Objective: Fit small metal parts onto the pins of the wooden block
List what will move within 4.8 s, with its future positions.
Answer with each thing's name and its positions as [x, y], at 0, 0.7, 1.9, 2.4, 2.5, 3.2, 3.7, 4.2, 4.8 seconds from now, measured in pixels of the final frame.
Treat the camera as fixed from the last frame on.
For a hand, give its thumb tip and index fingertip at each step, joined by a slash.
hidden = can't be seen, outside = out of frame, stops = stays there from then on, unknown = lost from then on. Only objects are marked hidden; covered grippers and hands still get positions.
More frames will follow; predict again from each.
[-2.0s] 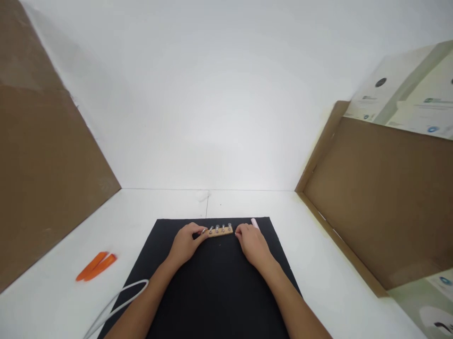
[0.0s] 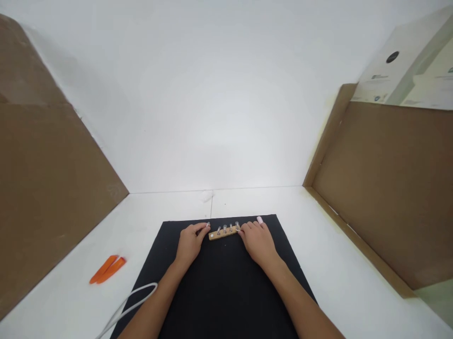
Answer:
small white stick tool: hidden [226, 237] [221, 245] [229, 232] [226, 236] [225, 238] hidden hidden hidden
small metal peg with pink tip: [208, 225] [219, 231] [221, 236] [222, 236] [221, 236] [221, 234] [222, 235] [222, 236] [225, 240]
left hand: [209, 226]/[210, 225] [217, 234]/[222, 232] [219, 237]/[223, 233] [220, 238]/[224, 234] [219, 237]/[223, 235] [219, 237]/[224, 232] [220, 239]/[225, 234] [220, 240]/[226, 234] [223, 241]/[228, 237]
right hand: [241, 229]/[243, 232] [229, 240]/[225, 243] [225, 245]/[224, 251] [232, 234]/[229, 241] [229, 238]/[227, 246] [229, 240]/[228, 248] [235, 242]/[227, 243] [237, 235]/[228, 234] [243, 223]/[238, 232]

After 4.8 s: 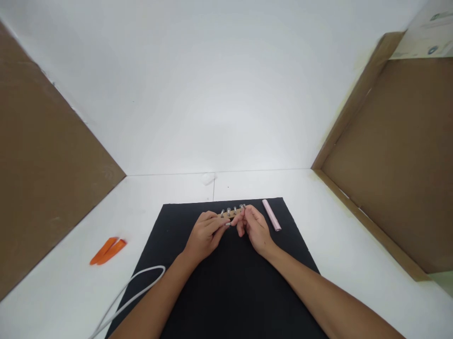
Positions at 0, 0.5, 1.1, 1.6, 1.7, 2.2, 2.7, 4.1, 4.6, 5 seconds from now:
small white stick tool: hidden hidden [228, 227] [229, 225] [229, 226] [231, 220] [230, 219] [230, 219] [231, 218] [228, 223]
right hand: [248, 207]/[243, 217] [243, 211]/[240, 221] [231, 227]/[230, 235] [233, 225]/[232, 236] [232, 225]/[231, 235] [235, 219]/[233, 231] [234, 218]/[232, 231] [232, 217]/[233, 231] [233, 216]/[232, 229] [231, 221]/[230, 234]

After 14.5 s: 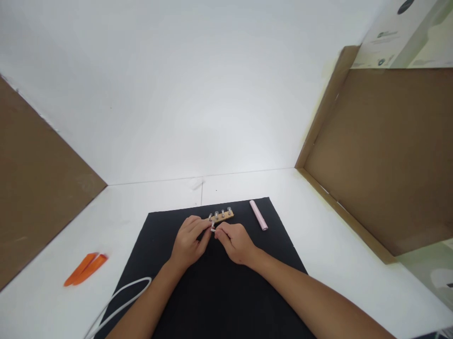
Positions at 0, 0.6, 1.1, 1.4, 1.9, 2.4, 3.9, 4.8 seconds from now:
small white stick tool: [214, 231] [214, 231] [218, 222] [215, 230] [215, 231] [218, 223] [220, 221] [223, 219]
small metal peg with pink tip: [213, 225] [213, 225] [214, 225] [213, 225] [207, 222] [203, 216] stops
left hand: [208, 228]/[214, 225] [209, 229]/[215, 225] [210, 229]/[215, 226] [209, 229]/[215, 225] [207, 224]/[210, 223] [202, 219]/[202, 219] [212, 231]/[210, 223] [210, 228]/[210, 218]
right hand: [218, 230]/[215, 238] [217, 231]/[216, 239] [223, 222]/[220, 233] [218, 231]/[216, 240] [220, 229]/[218, 239] [224, 224]/[220, 235] [226, 223]/[220, 231] [228, 219]/[222, 228]

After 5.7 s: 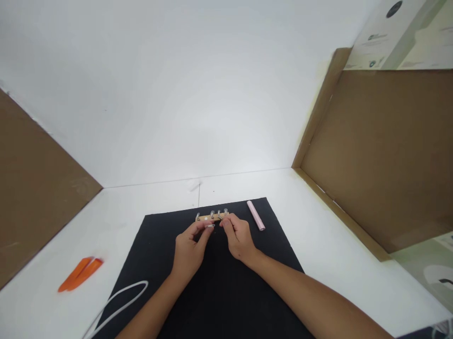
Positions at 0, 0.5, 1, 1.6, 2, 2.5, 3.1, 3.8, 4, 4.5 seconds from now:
small white stick tool: [220, 218] [216, 222] [214, 228] [215, 222] [212, 230] [215, 226] [217, 223] [213, 227] [216, 222] [215, 227]
right hand: [226, 220]/[219, 226] [223, 224]/[217, 231] [218, 229]/[216, 237] [221, 223]/[217, 232] [217, 231]/[215, 239] [219, 227]/[216, 235] [220, 223]/[218, 232] [217, 228]/[215, 236] [221, 224]/[218, 233] [219, 228]/[216, 237]

